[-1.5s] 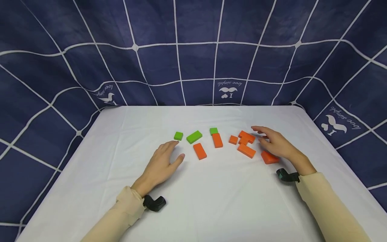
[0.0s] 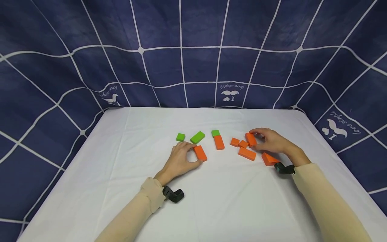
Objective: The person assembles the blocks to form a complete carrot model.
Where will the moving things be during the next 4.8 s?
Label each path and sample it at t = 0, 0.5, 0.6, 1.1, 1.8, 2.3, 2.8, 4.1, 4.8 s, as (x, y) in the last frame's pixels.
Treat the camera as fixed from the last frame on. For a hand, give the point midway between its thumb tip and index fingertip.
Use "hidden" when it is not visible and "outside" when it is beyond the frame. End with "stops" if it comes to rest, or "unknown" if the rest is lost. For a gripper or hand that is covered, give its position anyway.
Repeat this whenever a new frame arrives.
orange rectangular block: (200, 153) (196, 159) (197, 160) (203, 163) (200, 165) stops
orange rectangular block: (251, 139) (244, 143) (241, 145) (220, 158) (209, 166) stops
left hand: (196, 155) (192, 162) (192, 163) (199, 166) (197, 169) stops
right hand: (250, 140) (244, 145) (239, 147) (217, 161) (205, 169) (205, 168) (204, 168) (209, 160) (234, 150)

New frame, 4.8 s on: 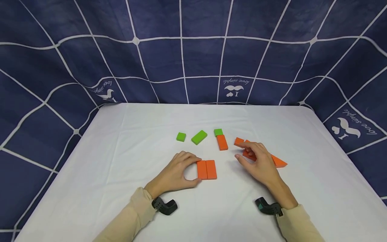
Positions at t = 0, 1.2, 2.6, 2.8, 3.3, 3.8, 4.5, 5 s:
orange rectangular block: (249, 155) (250, 155) (227, 163) (223, 168) stops
right hand: (239, 153) (244, 153) (224, 166) (219, 170) (217, 172) stops

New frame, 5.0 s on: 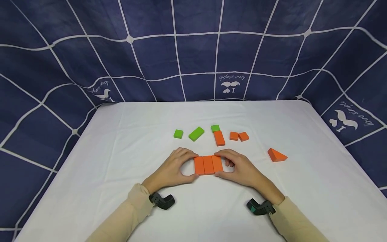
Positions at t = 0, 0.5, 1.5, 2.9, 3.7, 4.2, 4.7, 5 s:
small orange square block: (244, 136) (244, 136) (244, 137) (246, 136) (228, 153) (217, 171) (214, 178) (213, 180)
right hand: (213, 167) (223, 151) (244, 138) (247, 139) (231, 156) (218, 174) (215, 180) (213, 183)

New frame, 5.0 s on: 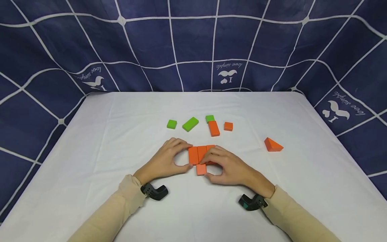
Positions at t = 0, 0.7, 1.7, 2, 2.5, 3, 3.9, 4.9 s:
small orange square block: (229, 126) (229, 126) (229, 126) (229, 126) (228, 127) (229, 132) (229, 136) (224, 143)
right hand: (201, 172) (200, 170) (221, 137) (234, 128) (232, 131) (230, 133) (228, 138) (226, 146)

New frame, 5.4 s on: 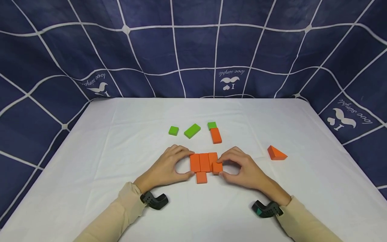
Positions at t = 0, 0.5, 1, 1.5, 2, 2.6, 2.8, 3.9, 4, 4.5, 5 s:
small orange square block: (218, 168) (212, 177) stops
right hand: (218, 170) (212, 180) (211, 180) (211, 180) (211, 177) (216, 159) (218, 153) (214, 138) (214, 138) (218, 139) (224, 141)

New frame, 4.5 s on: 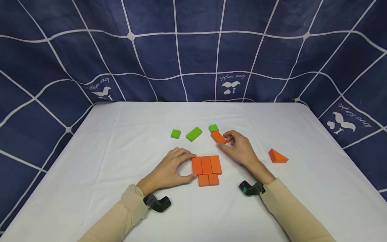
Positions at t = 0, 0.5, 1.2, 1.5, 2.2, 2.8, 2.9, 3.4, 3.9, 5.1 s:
orange rectangular block: (219, 138) (222, 140) (227, 147) (231, 145) (225, 160) (214, 181) (213, 184) (211, 189) stops
right hand: (220, 141) (225, 144) (231, 151) (235, 149) (229, 164) (219, 185) (217, 188) (215, 193) (214, 195) (214, 191)

